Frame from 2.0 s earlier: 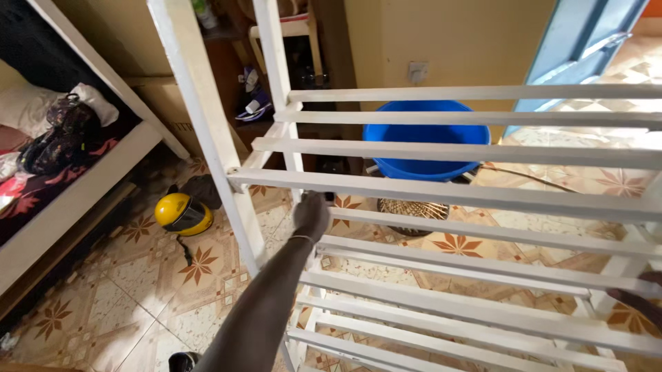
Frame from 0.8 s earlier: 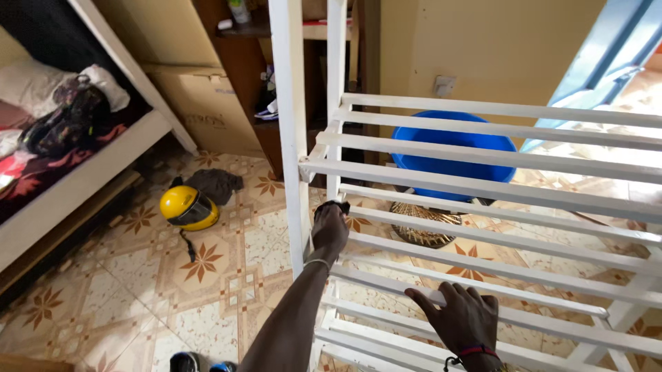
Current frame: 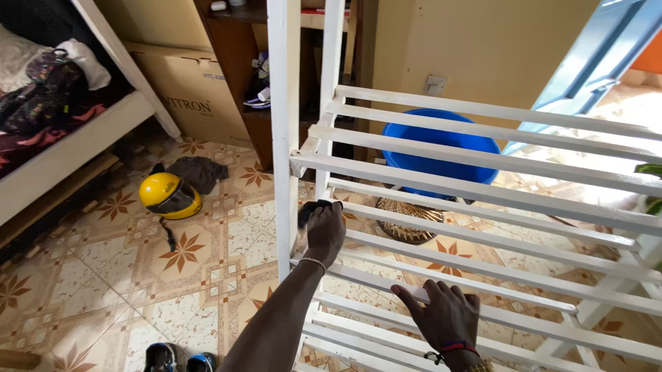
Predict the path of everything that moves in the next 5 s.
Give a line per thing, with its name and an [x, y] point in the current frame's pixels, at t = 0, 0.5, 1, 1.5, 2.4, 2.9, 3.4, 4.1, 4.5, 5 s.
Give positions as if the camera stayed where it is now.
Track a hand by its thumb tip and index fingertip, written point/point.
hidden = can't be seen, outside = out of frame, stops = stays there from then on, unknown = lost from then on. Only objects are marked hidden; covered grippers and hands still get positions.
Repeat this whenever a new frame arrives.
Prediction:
black cleaning cloth: [310, 212] [303, 223] [360, 235] [427, 249] [300, 250] [300, 248] [302, 240] [320, 265] [294, 253] [288, 258]
left hand: [336, 213]/[334, 211] [329, 213]/[327, 210] [327, 212]/[325, 215] [407, 216]/[397, 226] [322, 250]/[311, 239] [321, 247]/[313, 234] [329, 239]/[325, 239] [321, 291]/[324, 264] [302, 267]/[282, 256] [293, 258]/[289, 255]

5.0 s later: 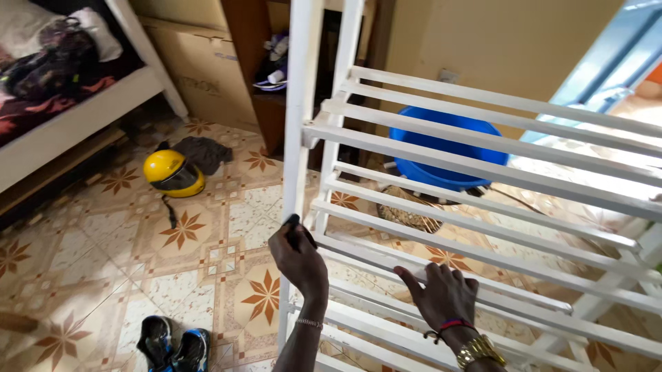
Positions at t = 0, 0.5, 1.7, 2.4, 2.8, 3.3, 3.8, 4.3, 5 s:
black cleaning cloth: [297, 232] [324, 241] [375, 249] [469, 268] [456, 280] [520, 314] [524, 315] [554, 316] [658, 343]
left hand: [302, 233]/[298, 230] [353, 255]/[346, 245] [416, 274]/[418, 265] [510, 296]/[504, 287] [485, 315]/[474, 288] [523, 283]/[525, 291] [533, 300]/[518, 291] [571, 305]/[510, 278] [564, 296]/[516, 287]
right hand: [400, 274]/[430, 287] [396, 272]/[423, 282] [526, 306]/[541, 306] [530, 297]/[525, 284] [526, 341]/[538, 284] [527, 311]/[532, 290] [522, 301]/[520, 296] [541, 310]/[543, 303] outside

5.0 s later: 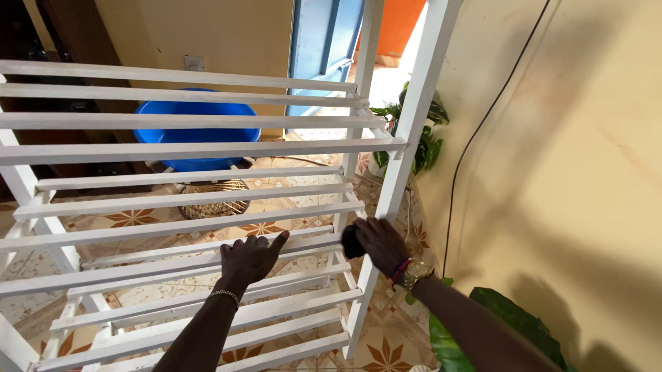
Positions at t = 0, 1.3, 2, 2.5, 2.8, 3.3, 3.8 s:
black cleaning cloth: [353, 241] [364, 237] [371, 233] [340, 271] [337, 277] [332, 287] [351, 282]
left hand: [285, 239]/[265, 248] [292, 247]/[269, 246] [292, 244]/[270, 244] [296, 255]/[270, 239] [293, 251]/[267, 237] [291, 253]/[268, 236] [288, 268]/[277, 229]
right hand: [368, 240]/[362, 230] [369, 234]/[375, 223] [375, 240]/[383, 226] [353, 275]/[348, 260] [353, 283]/[357, 285] [331, 293]/[328, 287] [354, 283]/[353, 281]

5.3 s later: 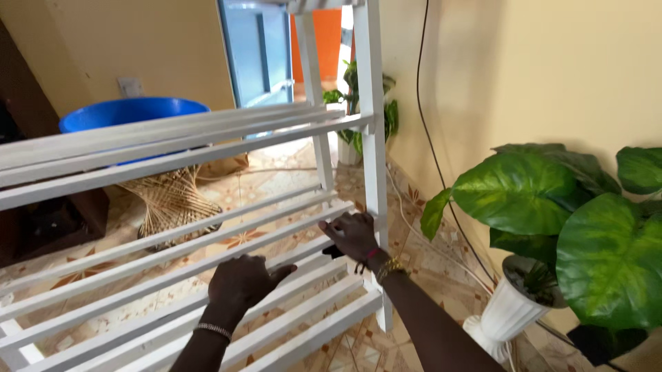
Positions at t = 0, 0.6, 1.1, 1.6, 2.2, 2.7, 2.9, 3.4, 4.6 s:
black cleaning cloth: [334, 250] [329, 235] [346, 212] [357, 269] [354, 280] [346, 296] [346, 291] [341, 291] [365, 226]
left hand: [294, 269]/[258, 279] [294, 266]/[259, 276] [297, 274]/[260, 286] [219, 261]/[174, 233] [228, 298]/[208, 283] [219, 290]/[192, 287] [236, 286]/[213, 276] [282, 246]/[258, 226] [278, 242]/[256, 225]
right hand: [324, 230]/[334, 233] [341, 229]/[339, 224] [353, 198]/[353, 185] [333, 221]/[349, 241] [342, 236]/[350, 254] [333, 242]/[342, 262] [331, 241]/[341, 261] [322, 250]/[333, 259] [339, 218]/[340, 216]

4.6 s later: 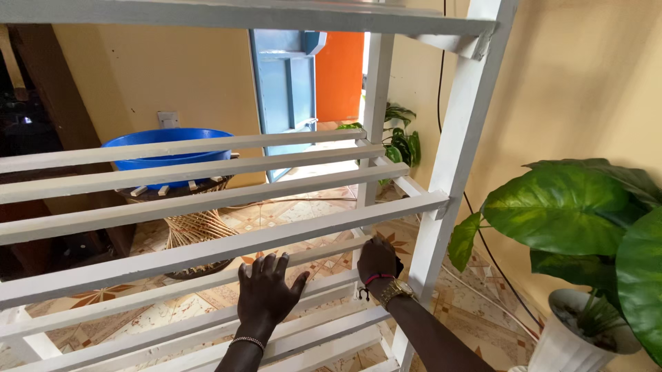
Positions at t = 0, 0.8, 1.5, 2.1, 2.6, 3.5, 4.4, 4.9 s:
black cleaning cloth: [394, 263] [387, 262] [379, 235] [382, 229] [384, 228] [358, 214] [355, 215] [355, 222]
right hand: [367, 253]/[368, 251] [359, 243]/[353, 234] [346, 219]/[347, 213] [350, 221]/[355, 221] [352, 216]/[355, 214] [350, 223]/[354, 220] [351, 232]/[354, 229] [348, 231]/[354, 223]

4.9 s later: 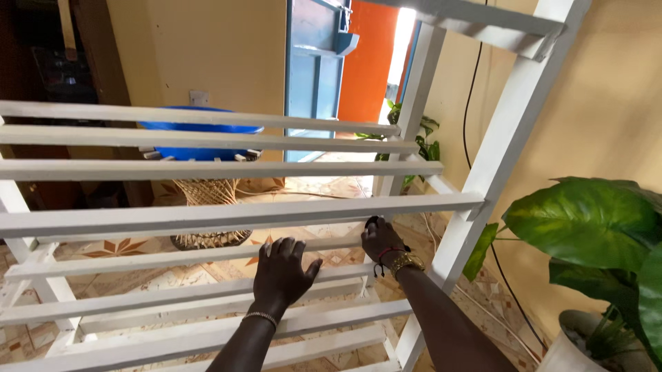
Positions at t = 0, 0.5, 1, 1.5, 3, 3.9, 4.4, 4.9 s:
black cleaning cloth: [372, 223] [401, 242] [402, 244] [346, 239] hidden [368, 265] [396, 252] [395, 259]
left hand: [319, 262]/[301, 243] [319, 259]/[300, 246] [319, 259]/[300, 246] [319, 258]/[300, 246] [395, 263]/[390, 257] [403, 289]/[415, 266] [417, 269]/[420, 264] [423, 277]/[421, 279]
right hand: [365, 232]/[371, 224] [364, 230]/[372, 228] [363, 229]/[370, 229] [337, 246]/[329, 237] [380, 318]/[401, 297] [377, 326]/[395, 301] [434, 301]/[453, 274] [439, 297]/[452, 276]

